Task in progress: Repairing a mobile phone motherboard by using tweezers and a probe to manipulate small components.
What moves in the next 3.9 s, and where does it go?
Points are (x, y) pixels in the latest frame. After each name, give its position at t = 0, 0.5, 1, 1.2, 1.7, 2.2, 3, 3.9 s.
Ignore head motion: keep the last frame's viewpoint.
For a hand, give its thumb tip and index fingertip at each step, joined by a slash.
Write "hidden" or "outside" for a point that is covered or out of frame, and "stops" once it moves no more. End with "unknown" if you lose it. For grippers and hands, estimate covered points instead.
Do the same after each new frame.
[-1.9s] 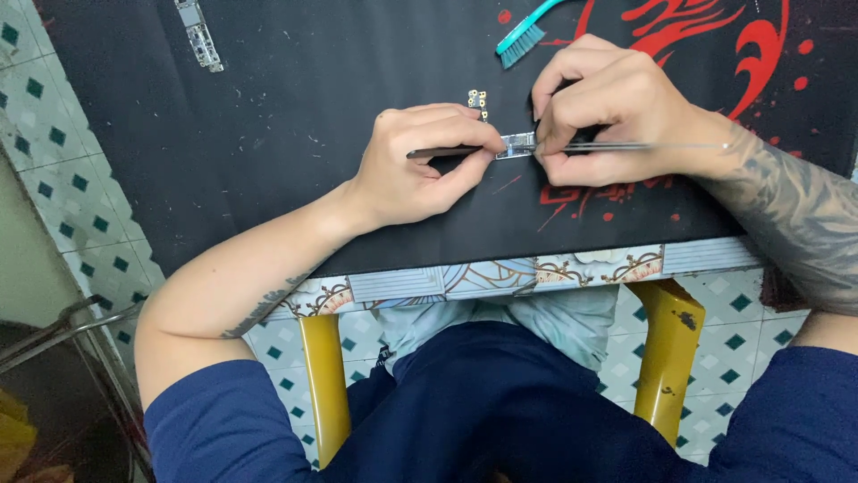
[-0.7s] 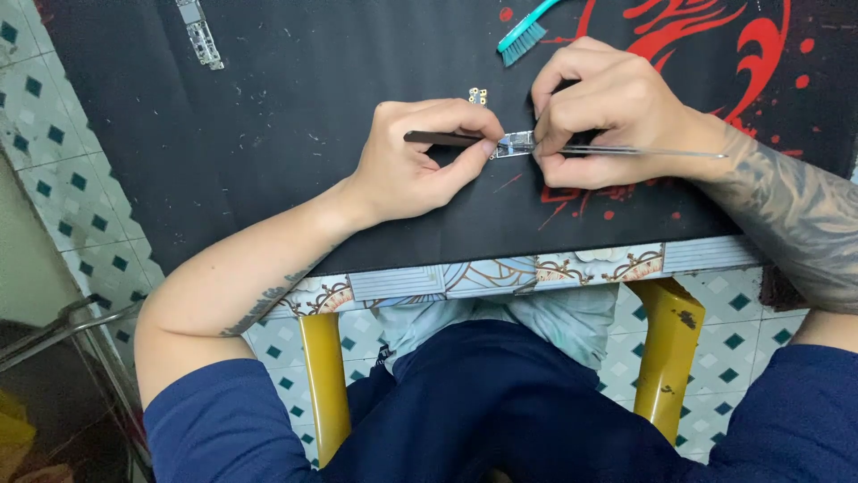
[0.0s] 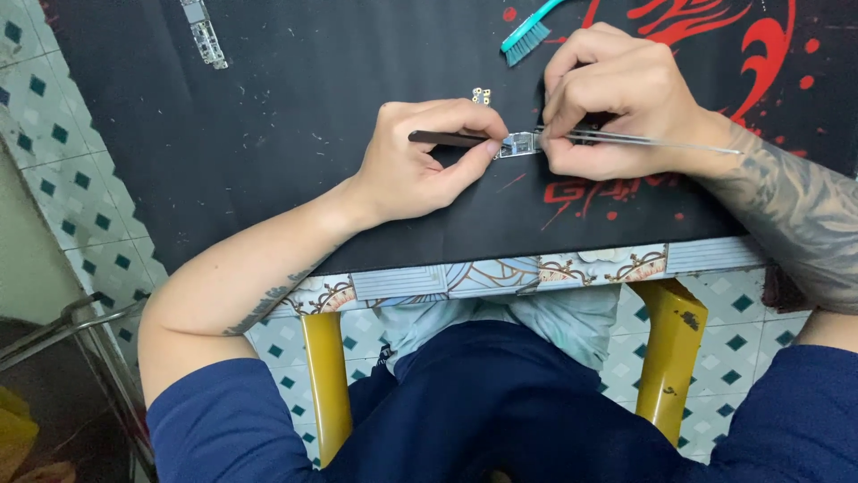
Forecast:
silver perforated tweezers: (633, 140) (625, 121) (607, 125) (608, 125) (651, 126) (647, 128) (643, 128) (644, 136)
thin black probe tool: (453, 140) (457, 141) (458, 143) (459, 144) (437, 163) (440, 160) (449, 153) (451, 151)
left hand: (496, 138)/(500, 141) (499, 141)/(503, 142) (501, 143)/(505, 144) stops
right hand: (537, 136)/(560, 142) (531, 114)/(540, 117) (530, 115)/(534, 116) (529, 115)/(535, 114) (556, 138)/(571, 140) (554, 147)/(573, 150) (551, 150)/(573, 150) (548, 153)/(576, 153)

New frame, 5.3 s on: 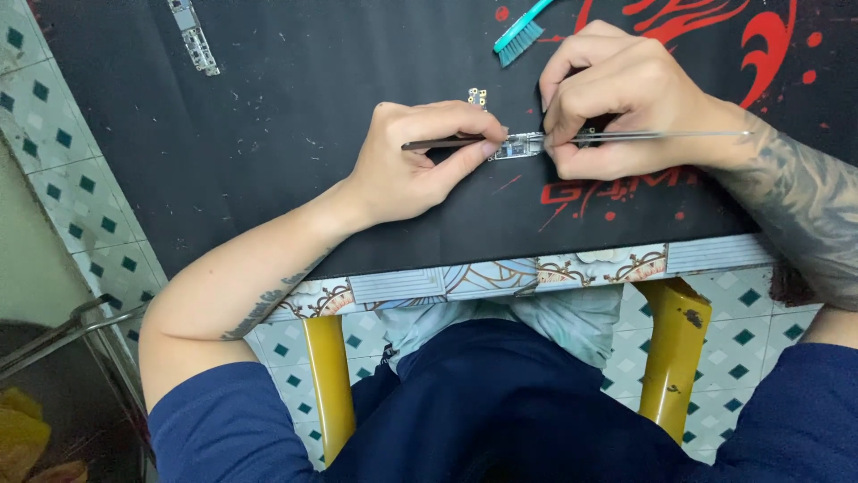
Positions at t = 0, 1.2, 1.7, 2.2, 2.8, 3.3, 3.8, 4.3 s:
silver perforated tweezers: (634, 136) (644, 133) (640, 134) (639, 132) (656, 115) (648, 125) (649, 130) (642, 134)
thin black probe tool: (446, 142) (449, 145) (450, 146) (448, 148) (446, 148) (442, 157) stops
right hand: (541, 155)/(566, 156) (546, 153)/(570, 156) (545, 156)/(569, 157) (544, 153)/(572, 154) (541, 130)/(570, 134) (545, 144)/(569, 146) (547, 145)/(573, 150) (547, 150)/(575, 154)

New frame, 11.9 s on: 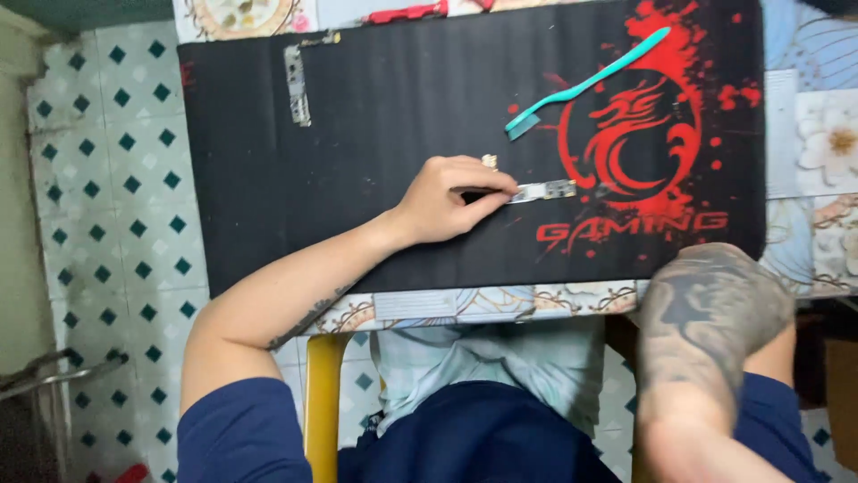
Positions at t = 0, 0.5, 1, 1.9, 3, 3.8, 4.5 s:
small phone motherboard with gold-ringed tab: (535, 192) (532, 192) (524, 198) (516, 203) (531, 189) stops
silver perforated tweezers: hidden hidden hidden (597, 152) (613, 155) (620, 192) (629, 146)
thin black probe tool: (472, 189) (475, 191) (474, 206) (454, 192) (458, 217) (462, 232) (461, 239)
left hand: (507, 193)/(518, 190) (503, 197)/(515, 192) (503, 205)/(518, 202) (492, 182)/(500, 179) (507, 199)/(519, 204) (509, 210)/(525, 211) (505, 215)/(526, 218)

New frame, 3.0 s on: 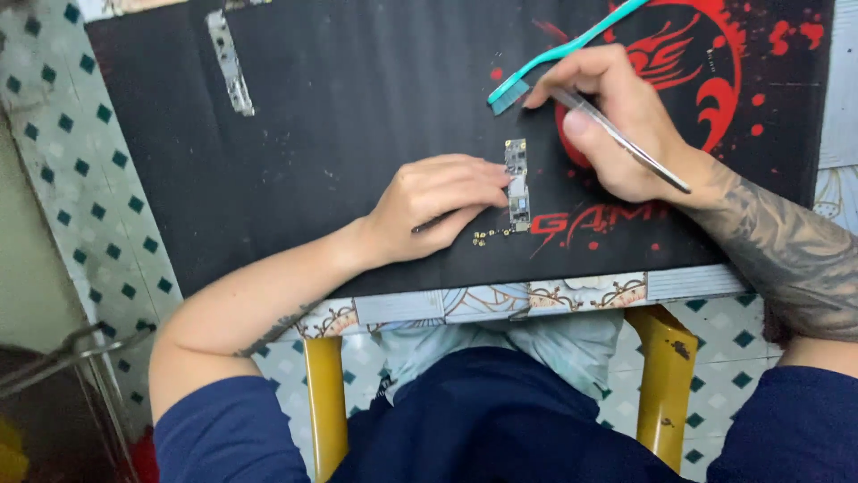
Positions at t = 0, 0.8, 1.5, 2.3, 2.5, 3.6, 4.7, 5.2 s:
silver perforated tweezers: (619, 137) (628, 179) (642, 116) (617, 194) (615, 195) (617, 198) (568, 206) (575, 200)
thin black probe tool: (432, 223) (438, 239) (437, 248) (438, 237) (440, 236) (445, 246) (443, 243) (441, 236)
left hand: (488, 198)/(503, 203) (492, 208)/(512, 208) (487, 215)/(513, 217) (499, 215)/(515, 213) (500, 217)/(516, 211) (503, 216)/(516, 211) (501, 216)/(512, 211) (496, 211)/(507, 209)
right hand: (570, 109)/(559, 81) (546, 194)/(586, 191) (587, 76)/(588, 81) (530, 218)/(572, 208) (528, 221)/(567, 209) (532, 212)/(569, 209) (507, 190)/(531, 172) (524, 201)/(527, 186)

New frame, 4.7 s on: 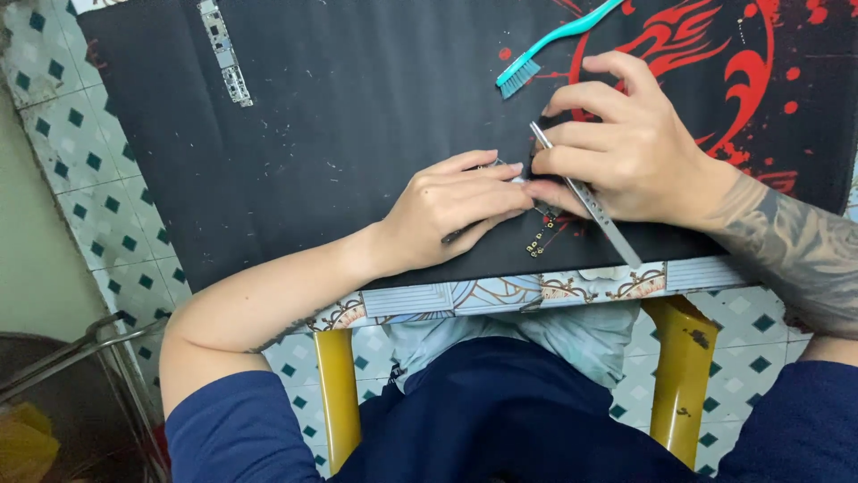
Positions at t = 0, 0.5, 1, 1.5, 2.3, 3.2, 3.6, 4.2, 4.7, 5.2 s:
small phone motherboard with gold-ringed tab: (521, 181) (532, 184) (543, 181) (543, 183) stops
silver perforated tweezers: (586, 196) (593, 190) (657, 152) (647, 165) (651, 153) (658, 131) (644, 169) (636, 165) (653, 162) (638, 167)
left hand: (513, 207)/(526, 202) (509, 202)/(521, 200) (512, 190)/(530, 195) (509, 191)/(532, 195) (506, 191)/(533, 199) (509, 193)/(533, 201) stops
right hand: (520, 180)/(546, 160) (538, 191)/(541, 175) (555, 149)/(562, 158) (551, 183)/(594, 180) (549, 168)/(583, 161) (564, 115)/(597, 126) (560, 178)/(595, 182) (551, 186)/(584, 183) (565, 173)/(595, 175) (557, 181)/(592, 183)

